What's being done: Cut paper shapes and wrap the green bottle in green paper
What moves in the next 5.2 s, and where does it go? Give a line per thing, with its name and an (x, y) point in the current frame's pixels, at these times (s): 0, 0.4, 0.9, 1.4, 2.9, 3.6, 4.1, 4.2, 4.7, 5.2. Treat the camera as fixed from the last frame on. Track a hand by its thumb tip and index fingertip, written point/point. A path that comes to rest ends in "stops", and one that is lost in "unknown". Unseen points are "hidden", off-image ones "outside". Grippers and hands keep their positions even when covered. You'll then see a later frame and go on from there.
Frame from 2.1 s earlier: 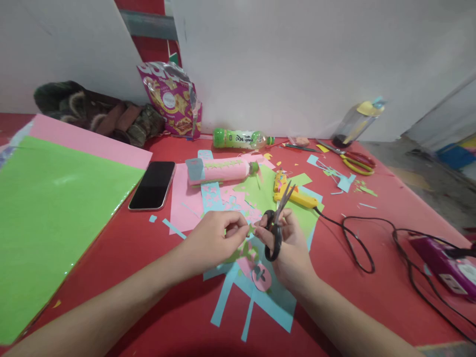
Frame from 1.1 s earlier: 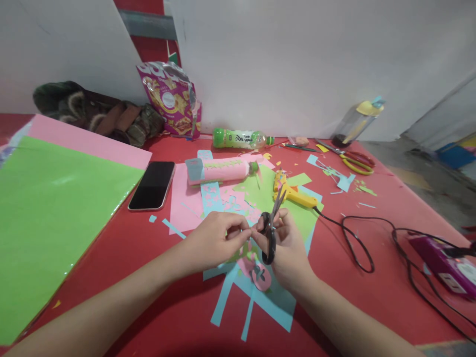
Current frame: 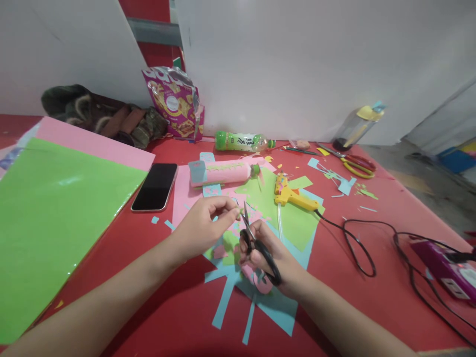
black-handled scissors: (250, 235) (250, 235) (251, 236) (250, 237) (250, 244) (250, 247) (249, 247) (249, 247) (268, 227) (274, 226)
small green paper piece: (240, 213) (242, 216) (243, 218) (242, 221) (245, 224) (246, 228) (246, 228) (246, 228) (247, 226) (252, 238)
left hand: (240, 211)/(234, 221) (242, 214)/(235, 225) (242, 216)/(235, 228) (239, 218)/(235, 230) (245, 224)/(240, 242) (245, 226)/(239, 246) (243, 226)/(235, 245) (243, 226)/(235, 246) (247, 227)/(239, 241) (250, 245)/(237, 251)
right hand: (253, 255)/(255, 242) (256, 256)/(256, 242) (254, 256)/(256, 242) (256, 255)/(257, 243) (252, 260)/(247, 253) (242, 258)/(247, 256) (238, 259)/(247, 254) (238, 259)/(246, 254) (257, 238)/(267, 234) (253, 242)/(272, 226)

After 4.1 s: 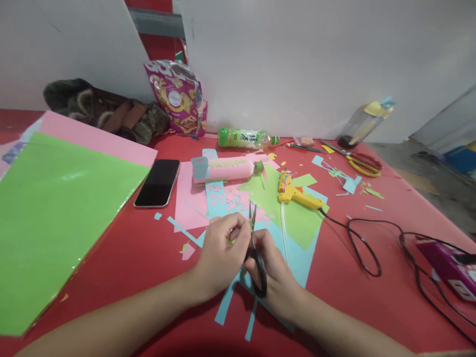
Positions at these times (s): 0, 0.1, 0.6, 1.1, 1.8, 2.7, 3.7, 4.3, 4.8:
black-handled scissors: (253, 245) (253, 245) (273, 226) (278, 225) (277, 226) (284, 224) (285, 224) (275, 227) (252, 244)
small green paper piece: (250, 226) (250, 226) (251, 224) (256, 236) hidden (259, 235) (260, 237) (253, 224) (241, 208)
left hand: (247, 224)/(239, 243) (247, 223)/(239, 244) (251, 225)/(243, 239) (254, 243)/(241, 249) (239, 235)/(233, 245) (260, 234)/(254, 247) (258, 238)/(251, 248) (251, 225)/(244, 238) (239, 207)/(230, 225)
right hand: (242, 257)/(250, 253) (241, 257)/(250, 253) (262, 236)/(271, 232) (257, 240)/(276, 225) (256, 244)/(278, 228) (263, 236)/(284, 226) (264, 235)/(286, 225) (254, 242)/(275, 227) (258, 274)/(258, 251)

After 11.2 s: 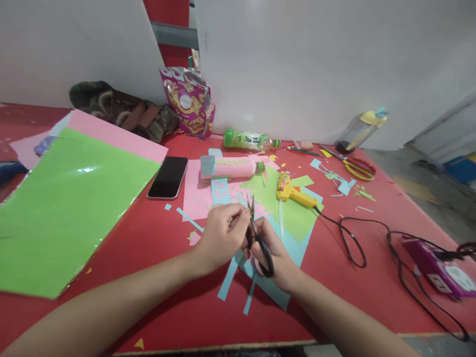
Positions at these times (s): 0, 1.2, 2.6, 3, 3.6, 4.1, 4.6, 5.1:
black-handled scissors: (253, 231) (252, 232) (254, 235) (256, 229) (265, 224) (269, 214) stops
left hand: (248, 212)/(242, 231) (246, 212)/(240, 233) (247, 217)/(241, 237) (247, 213)/(240, 234) (254, 206)/(255, 218) (254, 213)/(251, 223) (251, 221)/(248, 232) (218, 206)/(215, 207)
right hand: (255, 243)/(255, 238) (253, 244)/(252, 240) (245, 244)/(251, 240) (248, 237)/(255, 235) (272, 234)/(260, 229) (255, 222)/(273, 214) (254, 226)/(273, 216) (260, 220)/(273, 212)

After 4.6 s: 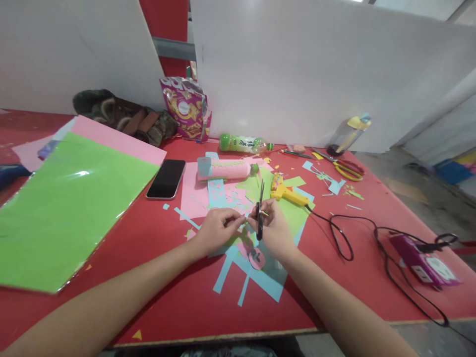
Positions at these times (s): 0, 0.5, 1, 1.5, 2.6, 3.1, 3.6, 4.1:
black-handled scissors: (260, 211) (262, 210) (242, 215) (240, 222) stops
yellow hot glue gun: (283, 192) (283, 192) (283, 192) (283, 192) (273, 193) (253, 187) (247, 187) (247, 188)
left hand: (245, 217)/(242, 227) (214, 204)/(211, 205) (208, 200)/(206, 203) (206, 199)/(203, 204) (207, 196)/(205, 202) stops
right hand: (247, 221)/(265, 211) (253, 216)/(265, 208) (251, 226)/(250, 220) (261, 211)/(257, 205) (271, 204)/(269, 204) (257, 199)/(252, 196) (250, 197)/(251, 197) (250, 197)/(253, 198)

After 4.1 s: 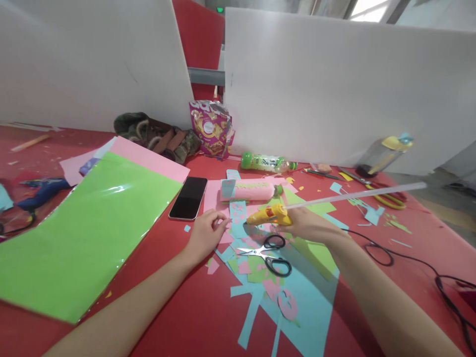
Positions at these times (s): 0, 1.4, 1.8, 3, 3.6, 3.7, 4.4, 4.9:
yellow hot glue gun: (272, 215) (314, 211) (313, 211) (310, 213) (310, 213) (310, 213) (315, 211) (314, 225)
left hand: (228, 219)/(226, 225) (242, 222)/(238, 226) (243, 223)/(239, 225) (230, 231)/(241, 225) (233, 231)/(242, 225) (232, 230)/(242, 223) (232, 232)/(241, 225) (242, 261)/(246, 260)
right hand: (276, 227)/(279, 226) (319, 220)/(326, 221) (318, 219)/(328, 223) (317, 219)/(325, 224) (316, 220)/(325, 224) (317, 220)/(324, 223) (323, 218)/(327, 219) (329, 233)/(327, 228)

